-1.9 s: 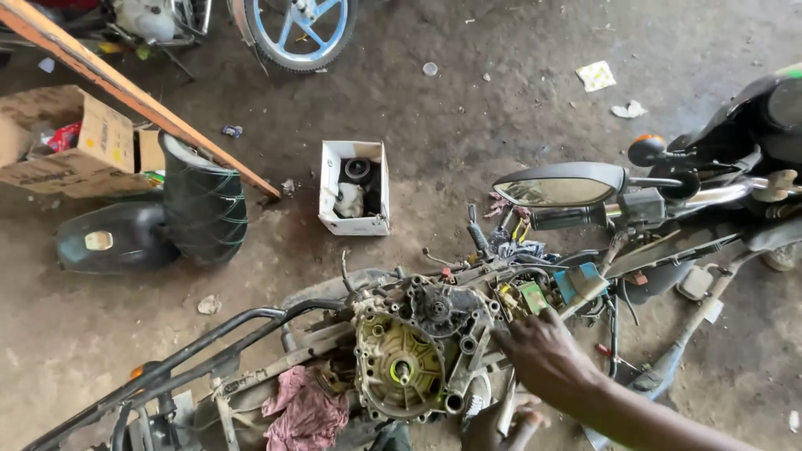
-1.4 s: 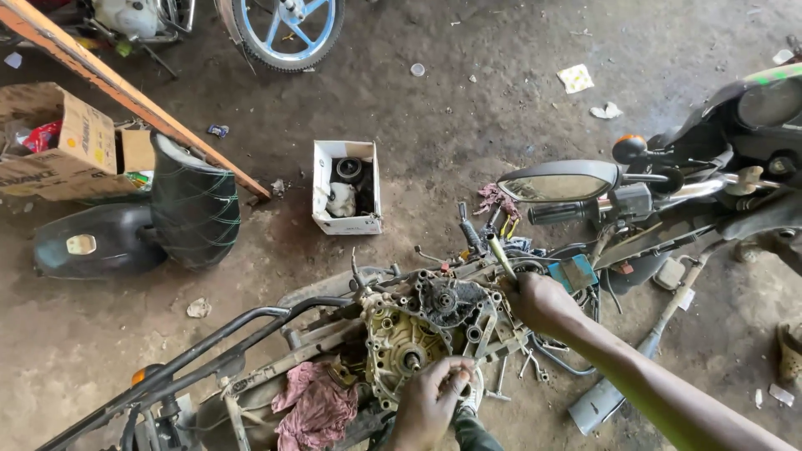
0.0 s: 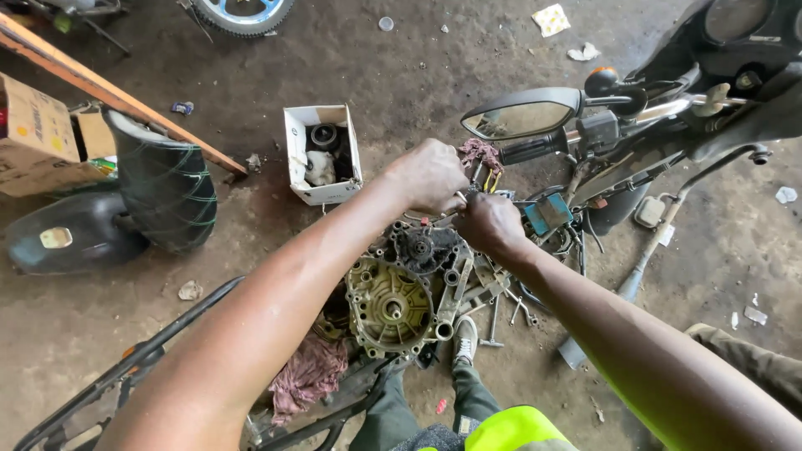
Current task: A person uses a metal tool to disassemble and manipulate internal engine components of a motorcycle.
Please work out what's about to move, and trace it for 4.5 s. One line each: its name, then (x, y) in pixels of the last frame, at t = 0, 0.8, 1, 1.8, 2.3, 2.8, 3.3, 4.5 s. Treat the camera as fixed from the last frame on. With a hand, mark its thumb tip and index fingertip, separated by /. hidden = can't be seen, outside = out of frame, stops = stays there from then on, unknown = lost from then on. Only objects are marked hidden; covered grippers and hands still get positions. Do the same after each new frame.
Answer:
metal T-handle socket wrench: (466, 199) (469, 224) (461, 225) (477, 219) (471, 228) (479, 219) (478, 228) (407, 205)
left hand: (457, 208)/(445, 194) (452, 215)/(443, 206) (440, 230)/(431, 224) (472, 259)/(476, 240) (457, 235)/(462, 225) (469, 232)/(467, 229) (461, 240)/(460, 229) (393, 199)/(380, 166)
right hand: (458, 222)/(469, 220) (494, 252)/(487, 236) (491, 231)/(492, 227) (466, 240)/(473, 219) (481, 243)/(458, 244) (479, 230)/(488, 185) (481, 237)/(475, 235) (417, 208)/(430, 223)

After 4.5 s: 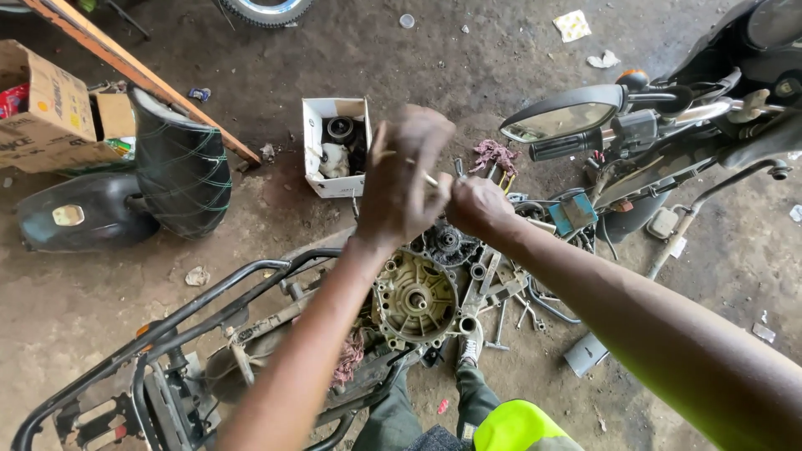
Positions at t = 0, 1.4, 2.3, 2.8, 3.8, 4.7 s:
metal T-handle socket wrench: (444, 188) (438, 190) (441, 203) (458, 217) (451, 210) (483, 231)
left hand: (439, 177)/(427, 142) (427, 183)/(426, 190) (428, 208)/(431, 215) (423, 214)/(410, 212) (422, 217)/(417, 224) (453, 263)/(463, 264)
right hand: (449, 194)/(460, 210) (438, 196)/(452, 209) (447, 221)/(466, 231) (470, 214)/(489, 218) (525, 162)/(519, 197) (454, 139)/(466, 155)

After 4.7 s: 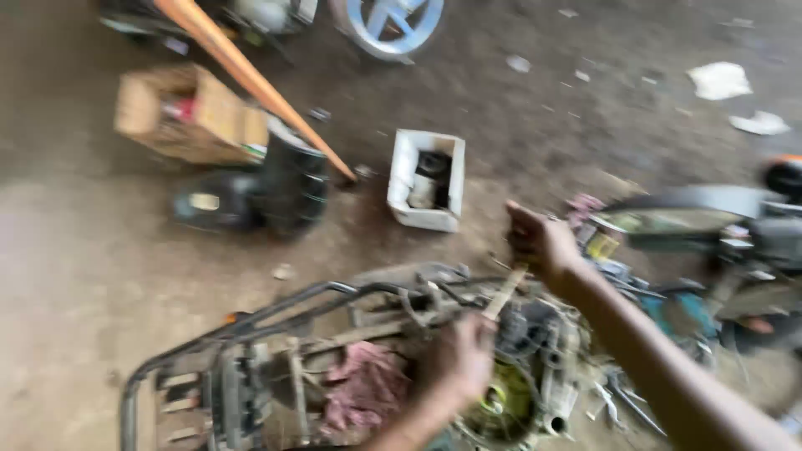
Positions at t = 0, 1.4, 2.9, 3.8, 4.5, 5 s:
metal T-handle socket wrench: (504, 292) (472, 265) (411, 297) (416, 302) (397, 292) (416, 299)
left hand: (466, 318)/(477, 321) (472, 272)/(465, 273) (402, 309)/(412, 303) (408, 287)/(401, 271) (391, 343)/(395, 310) (420, 311)/(415, 304)
right hand: (490, 192)/(500, 211) (467, 298)/(480, 312) (414, 315)/(403, 299) (426, 338)/(434, 330) (378, 221)/(414, 213) (364, 340)/(353, 335)

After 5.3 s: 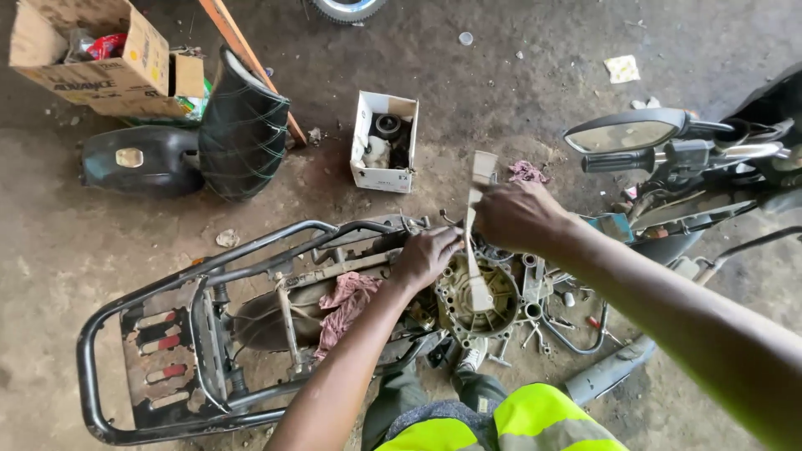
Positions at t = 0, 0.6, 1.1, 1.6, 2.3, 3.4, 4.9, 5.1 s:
metal T-handle socket wrench: (469, 234) (466, 238) (465, 226) (469, 247) (477, 249) (475, 257) (464, 239) (454, 245)
right hand: (487, 231)/(484, 232) (468, 261)/(473, 278) (468, 234)/(462, 238) (490, 264)/(468, 273) (505, 282)/(493, 291) (480, 277)/(484, 289) (444, 261)/(439, 225) (469, 251)/(446, 241)

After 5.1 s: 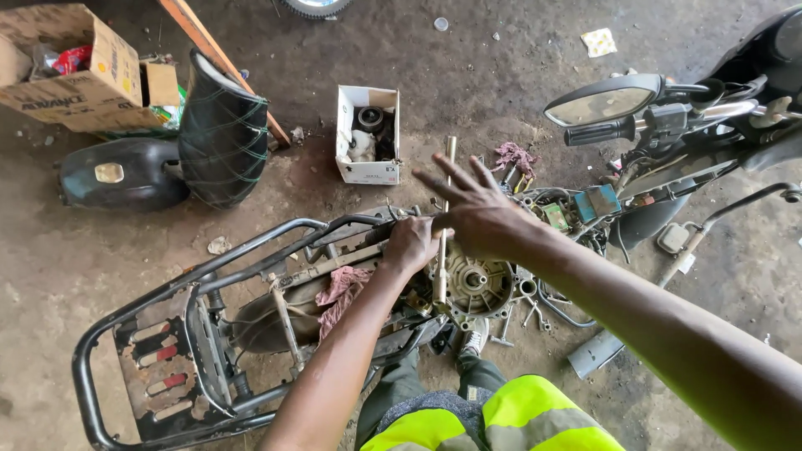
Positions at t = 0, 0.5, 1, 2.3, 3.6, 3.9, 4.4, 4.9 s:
metal T-handle socket wrench: (445, 227) (455, 223) (454, 224) (539, 168) (490, 174) (489, 165) (493, 168) (505, 173)
left hand: (447, 234)/(443, 238) (443, 237)/(445, 234) (443, 238)/(442, 236) (443, 167)/(459, 166) (485, 193)/(491, 194) (481, 186)/(485, 186) (484, 190)/(481, 194) (486, 189)/(490, 188)
right hand: (460, 230)/(436, 223) (434, 231)/(452, 218) (460, 230)/(449, 234) (532, 184)/(540, 187) (498, 184)/(487, 191) (507, 167)/(510, 174) (487, 186)/(483, 199) (522, 180)/(524, 191)

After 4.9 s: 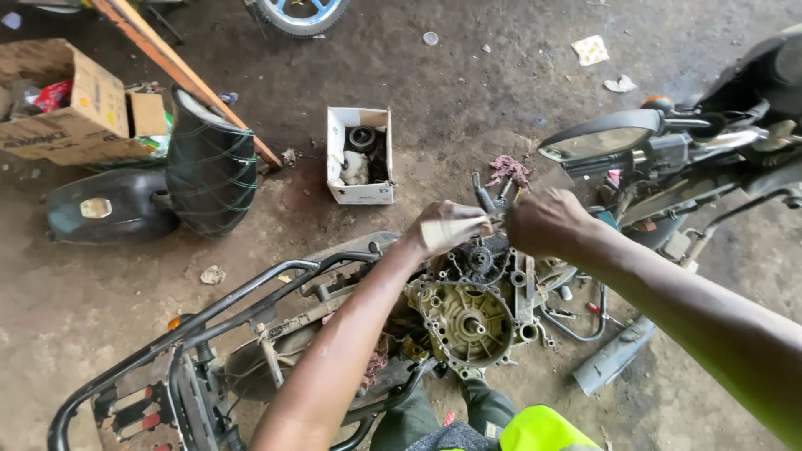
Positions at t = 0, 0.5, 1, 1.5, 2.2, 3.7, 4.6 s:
metal T-handle socket wrench: (496, 218) (473, 218) (495, 227) (492, 226) (499, 220) (554, 206) (541, 228)
left hand: (478, 232)/(481, 229) (473, 232)/(466, 236) (483, 232)/(486, 232) (478, 232)/(481, 227) (485, 225)/(488, 224) (472, 196)/(481, 206) (524, 232)/(522, 228)
right hand: (515, 229)/(517, 239) (467, 231)/(464, 241) (494, 248)/(505, 258) (502, 216)/(499, 225) (489, 242)/(478, 205) (546, 218)/(550, 222) (555, 237)/(563, 246)

